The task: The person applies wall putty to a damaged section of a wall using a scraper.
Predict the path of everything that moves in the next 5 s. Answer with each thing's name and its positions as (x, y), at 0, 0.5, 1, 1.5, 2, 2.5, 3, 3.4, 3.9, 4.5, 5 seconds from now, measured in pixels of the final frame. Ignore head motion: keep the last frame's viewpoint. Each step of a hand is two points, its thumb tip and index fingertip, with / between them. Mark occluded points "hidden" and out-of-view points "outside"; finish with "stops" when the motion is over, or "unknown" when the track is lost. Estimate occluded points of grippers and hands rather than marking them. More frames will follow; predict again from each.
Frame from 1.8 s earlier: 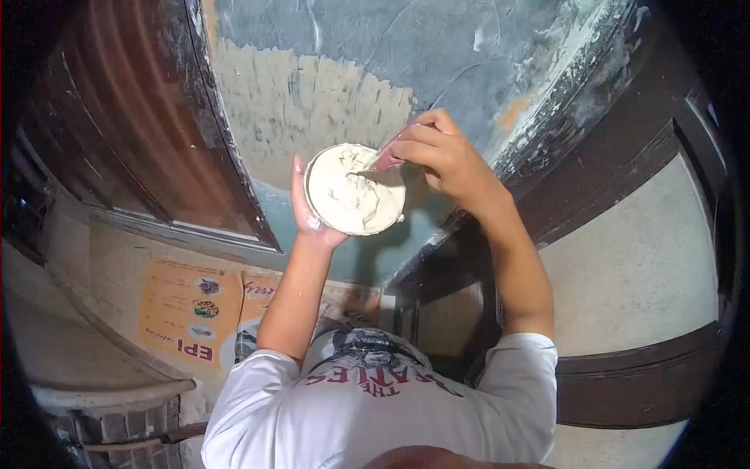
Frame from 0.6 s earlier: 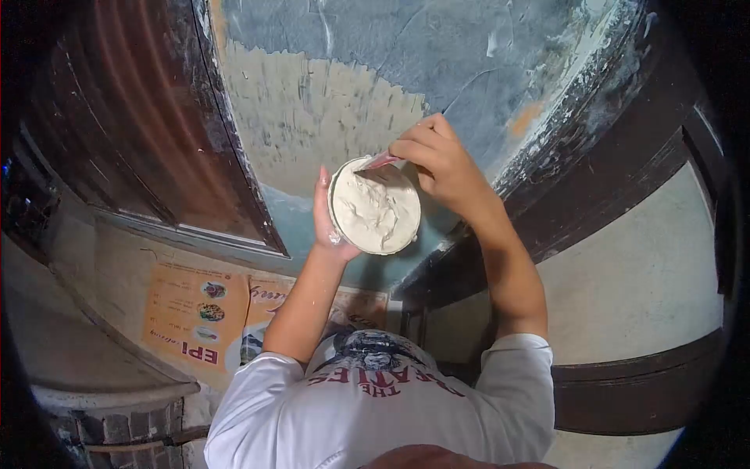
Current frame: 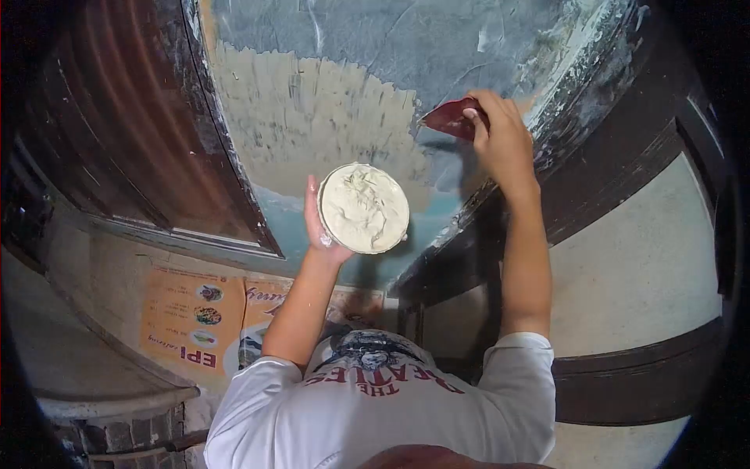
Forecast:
round tub of white putty: (363, 209) (354, 214) (351, 216) (348, 218) (348, 210) (352, 214) (355, 217) (349, 213) (340, 202) (324, 208) (324, 205)
red plastic scraper: (454, 118) (442, 123) (435, 125) (433, 119) (388, 167) (371, 190) (396, 163) (366, 199) (390, 165) (441, 124) (444, 130)
right hand: (469, 109)/(467, 98) (457, 115)/(458, 102) (448, 122)/(446, 110) (448, 110)/(444, 101) (429, 172)/(399, 157) (390, 198)/(375, 193) (434, 172)/(411, 158) (396, 201)/(376, 190) (422, 164)/(405, 147) (457, 123)/(458, 112) (462, 125)/(461, 116)

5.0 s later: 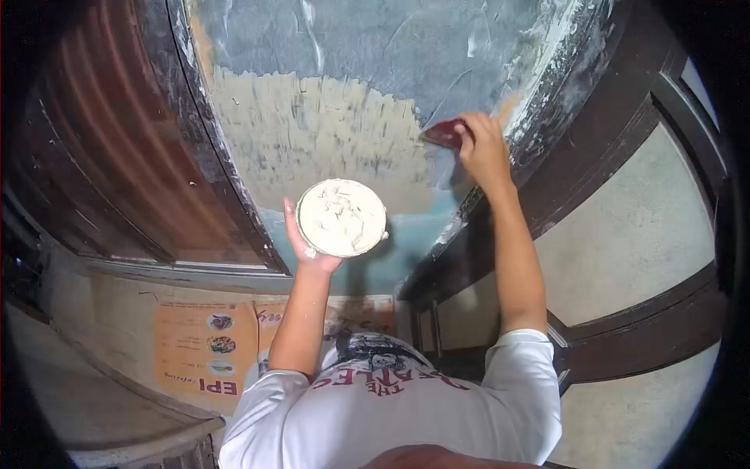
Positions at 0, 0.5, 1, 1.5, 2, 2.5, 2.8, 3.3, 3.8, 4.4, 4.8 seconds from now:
round tub of white putty: (341, 218) (345, 217) (345, 218) (344, 219) (344, 220) (342, 224) (344, 224) (349, 227) (357, 230) (361, 222) (352, 221)
red plastic scraper: (444, 134) (437, 147) (432, 142) (432, 136) (444, 120) (453, 124) (403, 184) (390, 214) (396, 210) (455, 129) (450, 130)
left hand: (284, 202)/(333, 182) (288, 199)/(336, 182) (287, 201)/(335, 183) (289, 201)/(337, 184) (289, 202)/(337, 184) (286, 207)/(334, 188) (288, 204)/(339, 186) (289, 204)/(343, 186) (299, 205)/(353, 189) (307, 199)/(356, 186) (300, 200)/(346, 185)
right hand: (461, 127)/(459, 118) (449, 141)/(446, 132) (444, 138)/(441, 128) (446, 132)/(444, 124) (460, 114)/(459, 104) (469, 121)/(467, 113) (433, 191)/(413, 179) (413, 225)/(391, 230) (426, 217)/(406, 214) (473, 123)/(473, 113) (467, 121)/(465, 111)

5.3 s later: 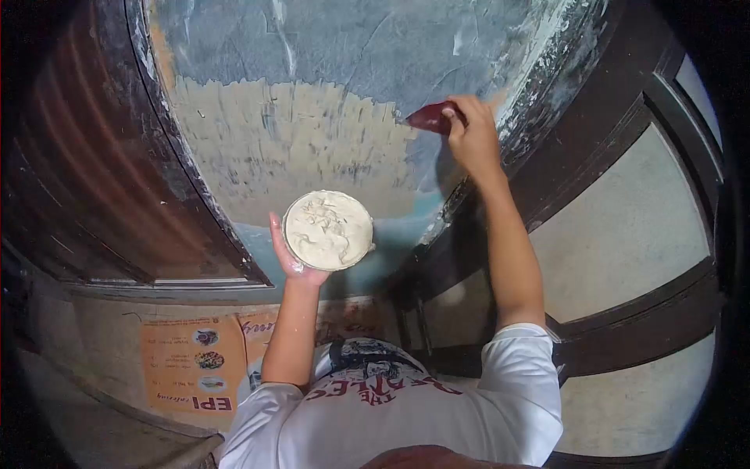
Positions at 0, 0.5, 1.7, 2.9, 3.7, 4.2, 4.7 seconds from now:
round tub of white putty: (328, 231) (330, 228) (315, 234) (347, 228) (317, 230) (321, 223) (322, 225)
red plastic scraper: (432, 118) (443, 109) (439, 112) (414, 175) (433, 100) (431, 110) (418, 133)
left hand: (270, 215)/(317, 195) (271, 214)/(319, 192) (255, 224)/(301, 199) (268, 217)/(330, 181) (250, 227)/(298, 193) (256, 214)/(303, 185) (257, 215)/(306, 187)
right hand: (449, 109)/(447, 98) (461, 100)/(459, 90) (458, 103)/(457, 93) (444, 184)/(425, 175) (447, 90)/(445, 79) (446, 105)/(443, 93) (433, 129)/(428, 119)

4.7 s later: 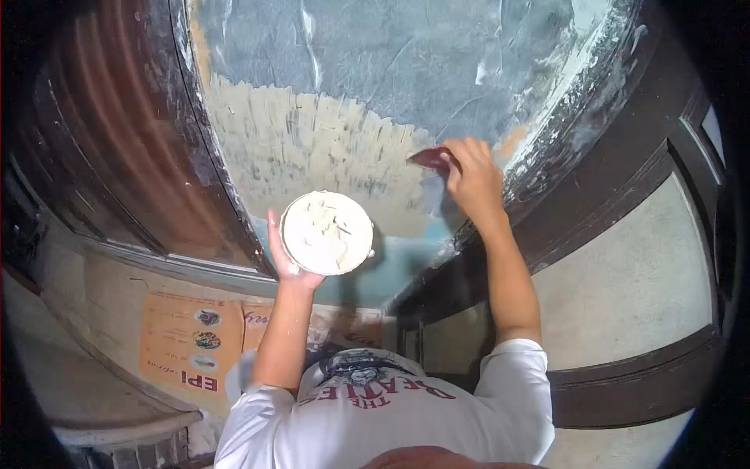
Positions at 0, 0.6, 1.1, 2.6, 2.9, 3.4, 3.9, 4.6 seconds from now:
round tub of white putty: (327, 233) (341, 227) (336, 225) (347, 238) (345, 242) (344, 247) (310, 248) (259, 266)
red plastic scraper: (432, 158) (407, 212) (386, 224) (455, 168) (452, 169) (465, 161) (363, 237) (334, 252)
left hand: (268, 213)/(318, 195) (280, 204)/(336, 187) (276, 204)/(331, 185) (289, 216)/(340, 201) (289, 221)/(338, 205) (286, 228)/(337, 208) (258, 234)/(299, 215) (216, 246)/(255, 235)
right hand: (448, 156)/(444, 146) (436, 229)/(417, 225) (411, 241)/(390, 240) (474, 163)/(473, 154) (468, 165)/(469, 155) (483, 155)/(486, 146) (368, 219)/(363, 216) (345, 246)/(348, 240)

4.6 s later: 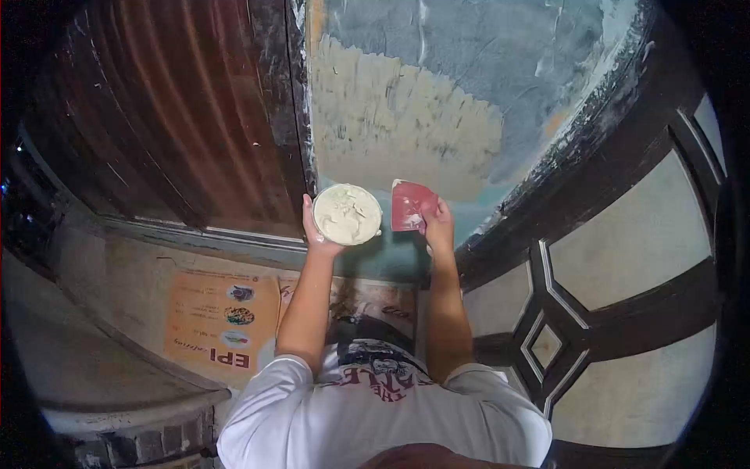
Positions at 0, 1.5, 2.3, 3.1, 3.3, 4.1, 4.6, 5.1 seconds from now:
round tub of white putty: (347, 215) (329, 230) (320, 218) (311, 212) (308, 211) (301, 217) (299, 219) (305, 214)
red plastic scraper: (412, 206) (360, 216) (436, 94) (429, 66) (441, 45) (443, 40) (440, 39) (405, 75)
left hand: (303, 195)/(344, 186) (282, 212)/(324, 199) (277, 202)/(317, 190) (269, 200)/(304, 186) (265, 200)/(300, 185) (257, 207)/(292, 191) (255, 208)/(290, 192) (255, 204)/(294, 184)
right hand: (424, 200)/(425, 195) (378, 226)/(353, 219) (452, 86)/(455, 74) (444, 57)/(442, 42) (455, 36)/(456, 23) (455, 30)/(454, 15) (452, 26)/(452, 13) (422, 60)/(415, 45)

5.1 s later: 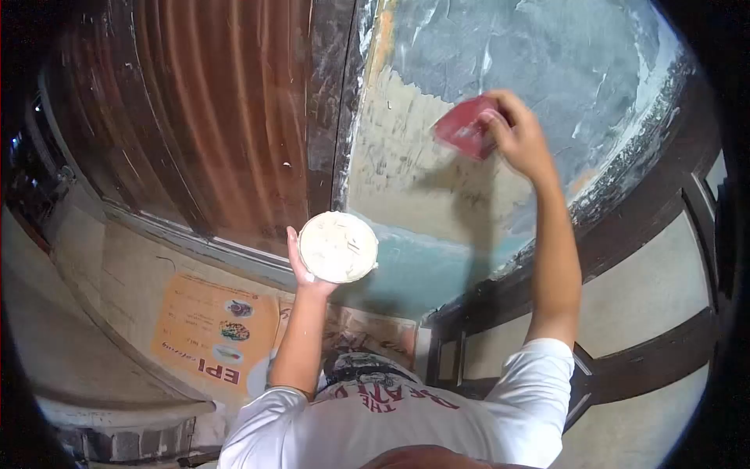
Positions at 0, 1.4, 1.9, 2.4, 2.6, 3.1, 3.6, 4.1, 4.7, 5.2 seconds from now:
round tub of white putty: (337, 247) (431, 246) (416, 241) (359, 218) (345, 211) (320, 212) (303, 207) (303, 200) (299, 191) (297, 161)
red plastic scraper: (468, 127) (471, 209) (445, 206) (386, 193) (377, 180) (410, 58) (401, 53) (391, 56) (412, 31) (327, 126)
left hand: (286, 230)/(329, 215) (371, 225)/(421, 201) (355, 222)/(405, 198) (298, 194)/(350, 173) (286, 191)/(335, 169) (269, 195)/(309, 178) (255, 194)/(293, 175) (252, 188)/(290, 168) (247, 177)/(288, 159) (240, 144)/(288, 124)
right hand: (486, 115)/(481, 98) (492, 219)/(482, 213) (473, 214)/(460, 206) (419, 201)/(401, 190) (410, 186)/(392, 174) (427, 45)/(422, 26) (419, 41)/(408, 21) (410, 49)/(392, 30) (428, 20)/(426, 4) (358, 130)/(334, 126)

